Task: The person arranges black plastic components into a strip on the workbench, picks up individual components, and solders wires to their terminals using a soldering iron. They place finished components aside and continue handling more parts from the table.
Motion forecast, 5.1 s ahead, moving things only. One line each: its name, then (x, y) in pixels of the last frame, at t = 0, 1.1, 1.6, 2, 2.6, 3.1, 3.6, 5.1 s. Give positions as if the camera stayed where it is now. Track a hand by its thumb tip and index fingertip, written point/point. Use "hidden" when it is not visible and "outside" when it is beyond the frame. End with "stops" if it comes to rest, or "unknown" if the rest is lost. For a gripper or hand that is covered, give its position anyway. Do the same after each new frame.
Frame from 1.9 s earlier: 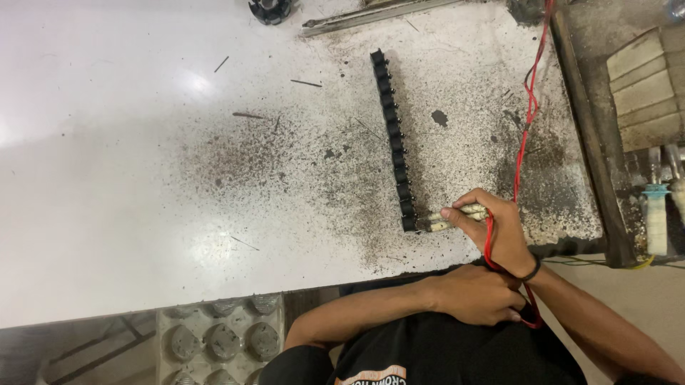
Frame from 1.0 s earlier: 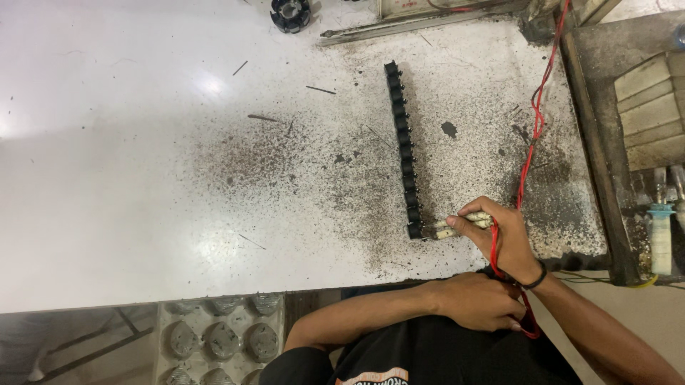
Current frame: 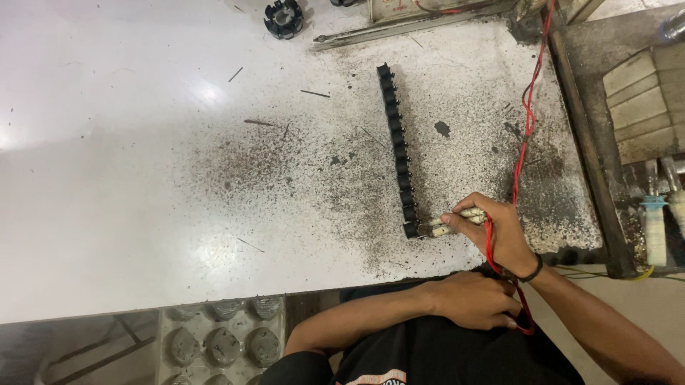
white test probes with red leads: (457, 219) (456, 208) (456, 192) (455, 187) (450, 174) (449, 160) (451, 140) (439, 114)
left hand: (511, 329)/(514, 320) (503, 318)/(504, 311) (503, 319)/(502, 313) (505, 317)/(502, 311) (506, 316)/(505, 309) (506, 314)/(503, 309) (508, 314)/(506, 308) (510, 304)/(509, 302)
right hand: (447, 220)/(455, 213) (443, 207)/(452, 201) (446, 189)/(454, 185) (445, 189)/(453, 184) (439, 173)/(448, 168) (436, 157)/(444, 152) (440, 139)/(449, 135) (423, 112)/(432, 107)

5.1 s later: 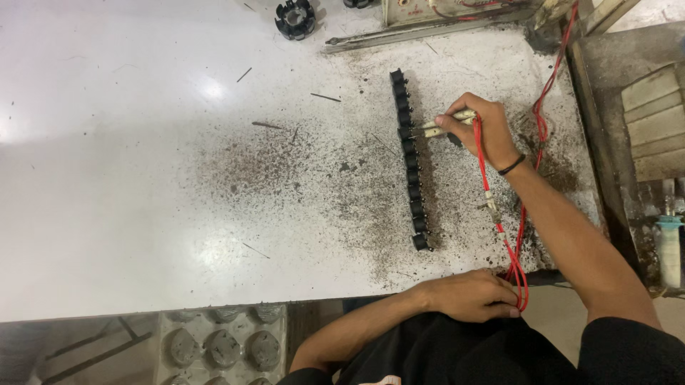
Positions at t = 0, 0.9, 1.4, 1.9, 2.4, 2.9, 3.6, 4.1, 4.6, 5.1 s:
white test probes with red leads: (449, 122) (445, 90) (447, 73) (440, 65) (429, 64) hidden hidden hidden hidden hidden
left hand: (516, 316)/(514, 314) (512, 312)/(518, 306) (510, 308)/(520, 299) (508, 305)/(520, 291) (509, 296)/(497, 288) (505, 264)/(521, 243) (364, 241)/(352, 213) (264, 270)/(257, 279) (265, 261)/(274, 256) (265, 261)/(272, 253)
right hand: (433, 119)/(443, 115) (427, 81)/(437, 79) (429, 64)/(441, 62) (425, 56)/(436, 53) (415, 59)/(426, 54) (557, 101)/(565, 92) (378, 225)/(377, 217) (324, 114)/(318, 119) (309, 118)/(312, 120) (309, 118)/(310, 121)

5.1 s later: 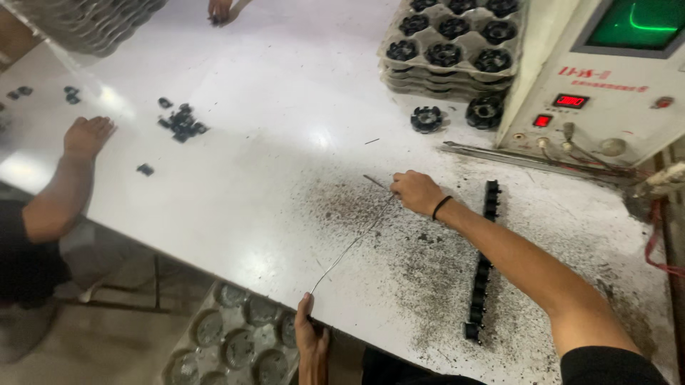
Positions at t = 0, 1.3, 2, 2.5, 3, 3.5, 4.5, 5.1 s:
row of black plastic components: (484, 263) (484, 263) (484, 263) (495, 239) (498, 248) (478, 246) (434, 232) (337, 109)
thin solder wire: (351, 246) (319, 243) stops
clear plastic tray: (238, 344) outside outside outside stops
left hand: (307, 292)/(314, 290) (329, 319)/(319, 321) (246, 336)/(262, 338) (363, 279)/(349, 262) (497, 316)/(493, 305) (472, 297)/(476, 264) (353, 262)/(329, 220) (281, 244)/(262, 224)
right hand: (399, 192)/(398, 195) (377, 232)/(360, 206) (384, 226)/(365, 208) (496, 206)/(481, 205) (513, 257)/(510, 227) (494, 274)/(485, 225) (422, 264)/(427, 231) (323, 130)/(326, 107)

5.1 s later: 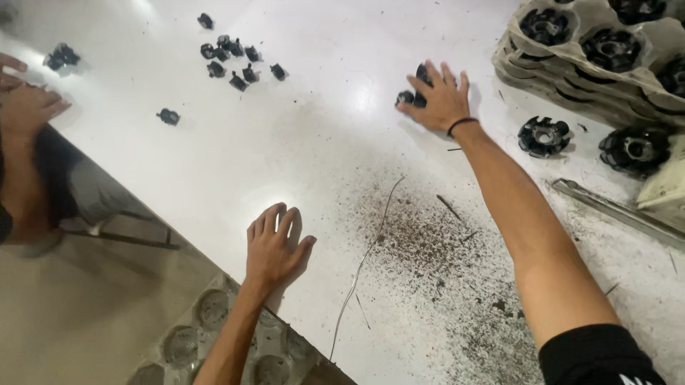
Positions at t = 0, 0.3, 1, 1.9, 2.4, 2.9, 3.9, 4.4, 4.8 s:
row of black plastic components: (420, 90) (406, 43) stops
left hand: (311, 240)/(293, 210) (310, 242)/(293, 213) (311, 233)/(296, 206) (273, 140)/(220, 115) (269, 141)/(216, 117) (270, 140)/(214, 115) (265, 141)/(224, 128) (265, 142)/(228, 131) (265, 143)/(232, 136)
right hand: (389, 110)/(401, 78) (468, 178)/(463, 143) (399, 129)/(413, 88) (389, 178)/(407, 140) (389, 178)/(407, 139) (404, 178)/(417, 142) (408, 173)/(420, 141) stops

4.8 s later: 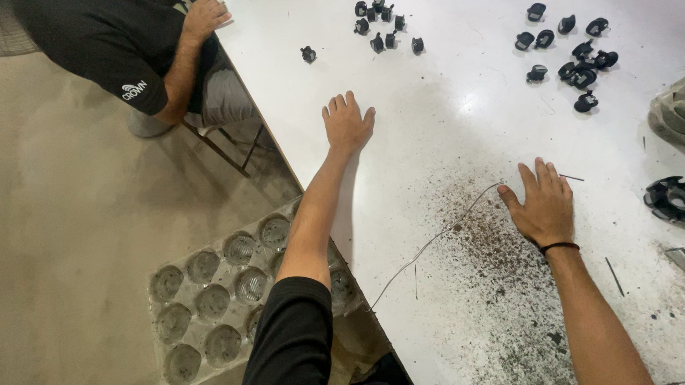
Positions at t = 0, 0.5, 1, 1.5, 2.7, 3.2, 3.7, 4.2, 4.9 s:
pile of black plastic components: (382, 25) (382, 25) (382, 25) (382, 25) (382, 25) (461, 131) (445, 143) (546, 192) outside
left hand: (376, 107)/(350, 90) (376, 108)/(354, 96) (376, 108)/(352, 92) (382, 113)/(346, 81) (404, 151)/(388, 95) (404, 154)/(391, 97) (421, 178)/(408, 117) (530, 212)/(532, 149) outside
right hand: (499, 189)/(522, 165) (501, 190)/(523, 167) (501, 191)/(523, 168) (498, 192)/(524, 164) (448, 172)/(495, 117) (438, 118)/(452, 84) (422, 140)/(424, 122) (512, 173)/(524, 150) outside

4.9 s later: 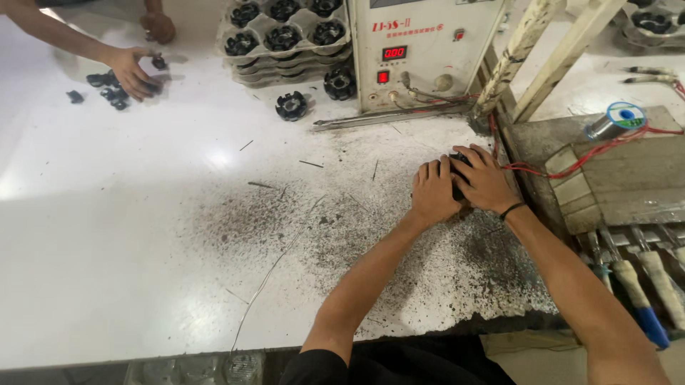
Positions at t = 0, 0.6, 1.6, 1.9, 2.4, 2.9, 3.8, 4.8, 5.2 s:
pile of black plastic components: (458, 173) (433, 162) stops
small black plastic bobbin: hidden (424, 197) (395, 208) (394, 210) (394, 204) (388, 201) (383, 202) stops
small black plastic bobbin: hidden (445, 200) (411, 237) (396, 222) (397, 220) (392, 218) (386, 219) stops
small black plastic bobbin: hidden hidden (450, 197) (450, 197) (419, 239) (402, 238) (386, 229) stops
left hand: (461, 188)/(447, 147) (422, 202)/(427, 183) (392, 209)/(398, 199) (392, 211)/(400, 201) (396, 231)/(401, 214) (388, 225)/(398, 206) (386, 241)/(401, 207) stops
right hand: (447, 176)/(440, 156) (452, 221)/(439, 201) (421, 243)/(415, 229) (403, 225)/(407, 222) (437, 242)/(422, 229) (413, 245)/(406, 235) (386, 307)/(372, 318) outside (417, 268)/(415, 249)

